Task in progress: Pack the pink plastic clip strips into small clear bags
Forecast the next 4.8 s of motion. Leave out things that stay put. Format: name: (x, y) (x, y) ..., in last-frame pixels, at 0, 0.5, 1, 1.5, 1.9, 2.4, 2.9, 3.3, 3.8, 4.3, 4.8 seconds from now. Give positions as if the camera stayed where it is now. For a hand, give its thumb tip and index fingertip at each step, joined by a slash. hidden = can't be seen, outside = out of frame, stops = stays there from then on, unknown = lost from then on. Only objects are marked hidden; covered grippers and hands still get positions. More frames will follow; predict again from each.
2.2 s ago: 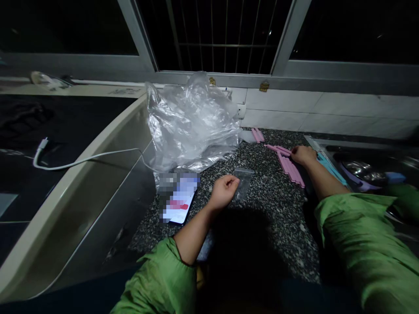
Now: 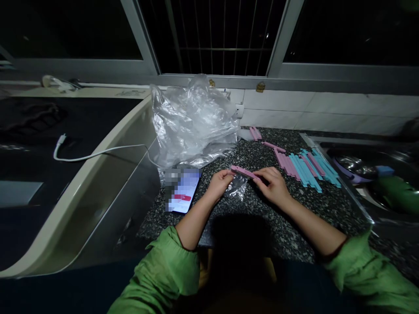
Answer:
left hand: (233, 178)/(238, 175) (237, 177)/(240, 174) (242, 178)/(242, 174) (243, 178)/(242, 175) (243, 178)/(240, 176) (241, 175)/(238, 175) (243, 178)/(240, 176) (239, 177)/(240, 178) (234, 168)/(235, 181) stops
right hand: (254, 178)/(251, 175) (250, 182)/(247, 178) (252, 182)/(248, 180) (252, 182)/(249, 183) (252, 181)/(251, 185) (249, 183)/(250, 177) (251, 180)/(251, 177) (252, 181)/(252, 178) (252, 181)/(251, 178) stops

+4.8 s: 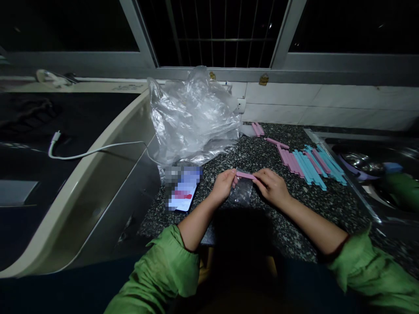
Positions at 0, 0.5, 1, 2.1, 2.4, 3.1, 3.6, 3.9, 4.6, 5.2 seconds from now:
pink plastic clip strip: (244, 175) (243, 175) (226, 174) (230, 173) (230, 172) (233, 170) (235, 169) (236, 169) (240, 170) (245, 171)
small clear plastic bag: (241, 190) (241, 190) (224, 186) (228, 186) (228, 186) (228, 185) stops
right hand: (254, 180)/(250, 176) (253, 179)/(248, 176) (233, 177)/(229, 174) (240, 176)/(236, 174) (240, 175)/(237, 173) (242, 174)/(238, 171) (244, 173)/(240, 170) (245, 173)/(242, 170) (249, 171)/(247, 169) (251, 170)/(251, 168)

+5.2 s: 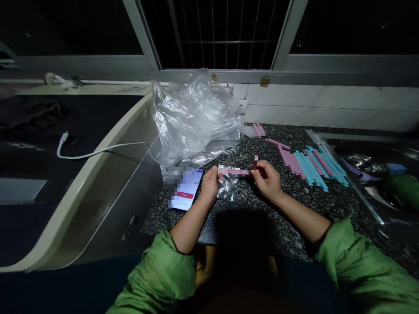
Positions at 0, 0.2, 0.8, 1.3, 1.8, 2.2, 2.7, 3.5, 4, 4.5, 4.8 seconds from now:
pink plastic clip strip: (245, 171) (247, 171) (250, 170) (251, 169) (251, 167) (252, 167) (252, 168) (250, 170) (249, 170) (254, 164) (249, 169)
left hand: (216, 163)/(221, 177) (215, 163)/(220, 177) (214, 163)/(219, 175) (213, 162)/(218, 175) (213, 161)/(217, 174) (212, 162)/(217, 173) (213, 161)/(217, 175) (215, 161)/(218, 175) (227, 173)/(225, 169) (228, 172)/(227, 170) (227, 171)/(228, 171)

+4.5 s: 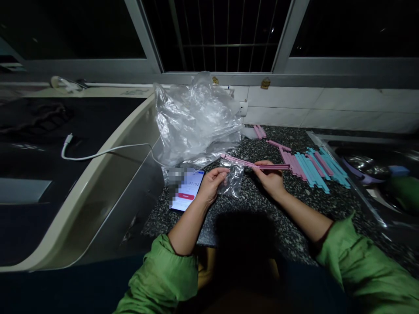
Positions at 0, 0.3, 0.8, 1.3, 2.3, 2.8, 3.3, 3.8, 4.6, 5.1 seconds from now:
pink plastic clip strip: (255, 166) (250, 171) (248, 174) (247, 175) (245, 173) (241, 174) (237, 173) (235, 172) (229, 171) (225, 172)
left hand: (229, 173)/(228, 171) (228, 172)/(229, 173) (229, 171)/(227, 177) (228, 170)/(224, 178) (226, 170)/(223, 175) (229, 172)/(226, 175) (229, 172)/(227, 175) (230, 173)/(230, 174) (225, 173)/(225, 175) (220, 173)/(220, 176)
right hand: (253, 166)/(254, 165) (249, 171)/(250, 171) (246, 174)/(247, 174) (245, 175)/(245, 175) (251, 173)/(251, 171) (249, 175)/(250, 173) (248, 175)/(248, 173) (247, 177)/(245, 173) (240, 175)/(238, 172) (237, 176)/(234, 173)

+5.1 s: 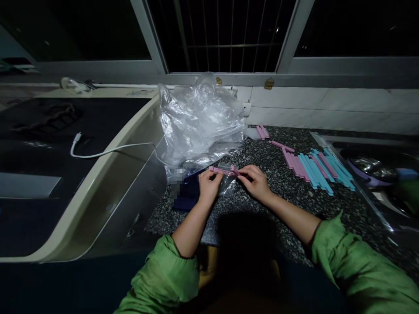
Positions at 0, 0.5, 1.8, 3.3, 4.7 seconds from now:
pink plastic clip strip: (227, 172) (230, 172) (232, 172) (238, 174) (242, 175)
small clear plastic bag: (227, 180) (231, 180) (233, 179) (237, 179) (240, 181)
left hand: (222, 173)/(222, 176) (226, 172)/(227, 174) (230, 175)/(231, 174) (230, 172)/(229, 175) (233, 174)/(232, 178)
right hand: (239, 176)/(236, 173) (240, 176)/(239, 173) (242, 177)/(238, 174) (245, 176)/(247, 164) (245, 177)/(246, 176)

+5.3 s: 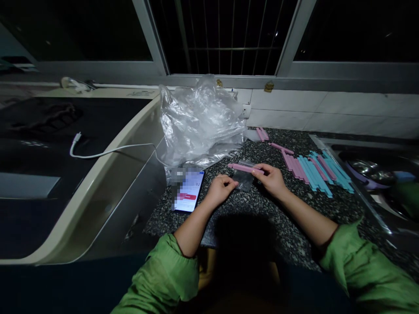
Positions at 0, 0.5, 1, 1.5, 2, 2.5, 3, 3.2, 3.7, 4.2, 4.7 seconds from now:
pink plastic clip strip: (246, 168) (242, 177) (238, 173) (238, 173) (236, 170) (246, 159) (271, 137) (273, 134) (277, 132) (272, 131) (273, 134)
small clear plastic bag: (244, 176) (240, 181) (239, 178) (238, 178) (238, 176) (240, 164) (258, 136) (262, 134) (268, 133) stops
left hand: (238, 182)/(235, 188) (236, 179)/(234, 178) (231, 174)/(230, 175) (230, 174)/(229, 176) (233, 178)/(232, 179) (236, 170)/(232, 163) (262, 154)/(260, 144) (265, 150)/(264, 140) (263, 146)/(260, 140) (265, 146)/(263, 141) (261, 151)/(260, 147)
right hand: (251, 171)/(251, 170) (246, 179)/(246, 177) (243, 182)/(245, 184) (248, 175)/(249, 167) (248, 176)/(247, 174) (253, 166)/(253, 166) (270, 146)/(272, 147) (272, 141)/(273, 142) (274, 136)/(276, 139) (268, 136)/(266, 135) (243, 136)/(241, 136)

